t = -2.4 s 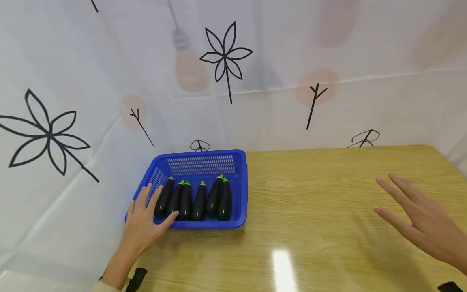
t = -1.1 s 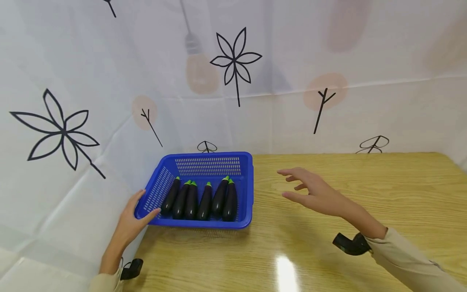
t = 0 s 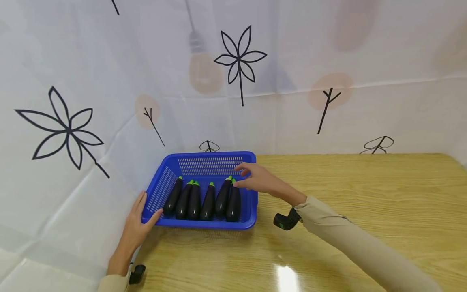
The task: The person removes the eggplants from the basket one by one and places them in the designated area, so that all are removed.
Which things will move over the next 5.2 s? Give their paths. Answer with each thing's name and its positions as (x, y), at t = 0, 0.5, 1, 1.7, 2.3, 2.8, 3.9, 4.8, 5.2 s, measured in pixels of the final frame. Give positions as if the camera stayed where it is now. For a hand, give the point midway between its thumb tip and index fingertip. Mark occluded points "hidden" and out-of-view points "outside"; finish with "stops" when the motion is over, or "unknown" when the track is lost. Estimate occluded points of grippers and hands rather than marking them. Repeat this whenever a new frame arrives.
dark eggplant with green stem: (233, 203) (233, 203) (235, 203) (233, 202) (234, 184) (246, 173) (270, 169) (275, 170) (276, 171)
right hand: (240, 178) (235, 184) (238, 187) (240, 186) (237, 172) (250, 163) (276, 158) (281, 161) (282, 162)

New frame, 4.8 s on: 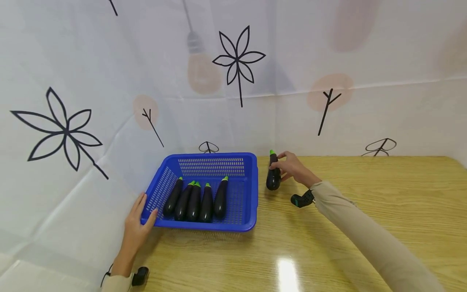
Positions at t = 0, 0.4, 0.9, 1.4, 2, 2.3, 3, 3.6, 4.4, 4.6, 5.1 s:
right hand: (281, 163) (282, 164) (281, 167) (281, 167) (281, 164) (279, 161) (268, 155) (254, 161) (240, 169) (236, 173) (230, 181)

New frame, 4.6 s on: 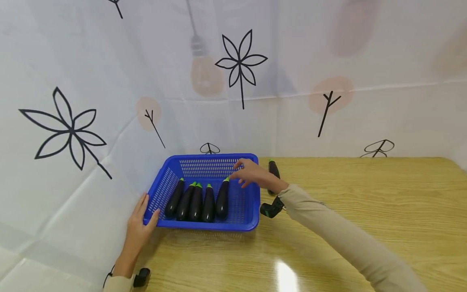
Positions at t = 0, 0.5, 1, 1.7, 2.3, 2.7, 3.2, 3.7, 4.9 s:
dark eggplant with green stem: (223, 199) (223, 199) (223, 199) (224, 199) (226, 193) (226, 188) (228, 184) (233, 181) (251, 174)
right hand: (238, 174) (232, 181) (228, 189) (233, 186) (230, 187) (229, 185) (232, 177) (237, 172) (256, 164)

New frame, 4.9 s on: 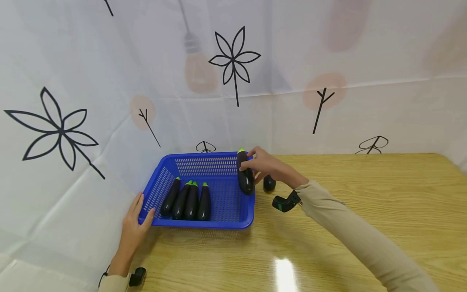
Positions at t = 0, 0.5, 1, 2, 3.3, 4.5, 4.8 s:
dark eggplant with green stem: (245, 172) (252, 170) (258, 171) (270, 170) (280, 171) (287, 176) (286, 176)
right hand: (251, 163) (258, 161) (266, 161) (277, 160) (288, 162) (295, 169) (295, 168)

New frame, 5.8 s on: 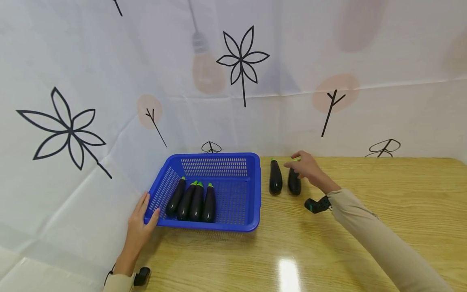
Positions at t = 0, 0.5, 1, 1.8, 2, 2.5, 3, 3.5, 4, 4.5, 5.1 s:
right hand: (295, 161) (280, 160) (265, 161) (248, 168) (245, 169) (237, 174) (230, 178) (222, 187) (215, 195) stops

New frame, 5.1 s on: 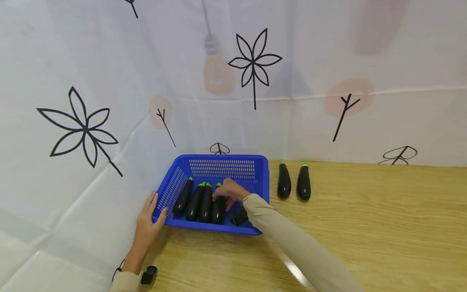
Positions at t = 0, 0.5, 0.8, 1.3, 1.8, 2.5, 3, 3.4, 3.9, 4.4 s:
dark eggplant with green stem: (218, 204) (223, 198) (224, 195) (229, 189) (237, 183) (252, 182) (267, 181) (276, 180) (286, 181) (295, 181)
right hand: (223, 197) (225, 194) (227, 187) (234, 176) (241, 170) (257, 167) (272, 166) (282, 166) (292, 167) (302, 167)

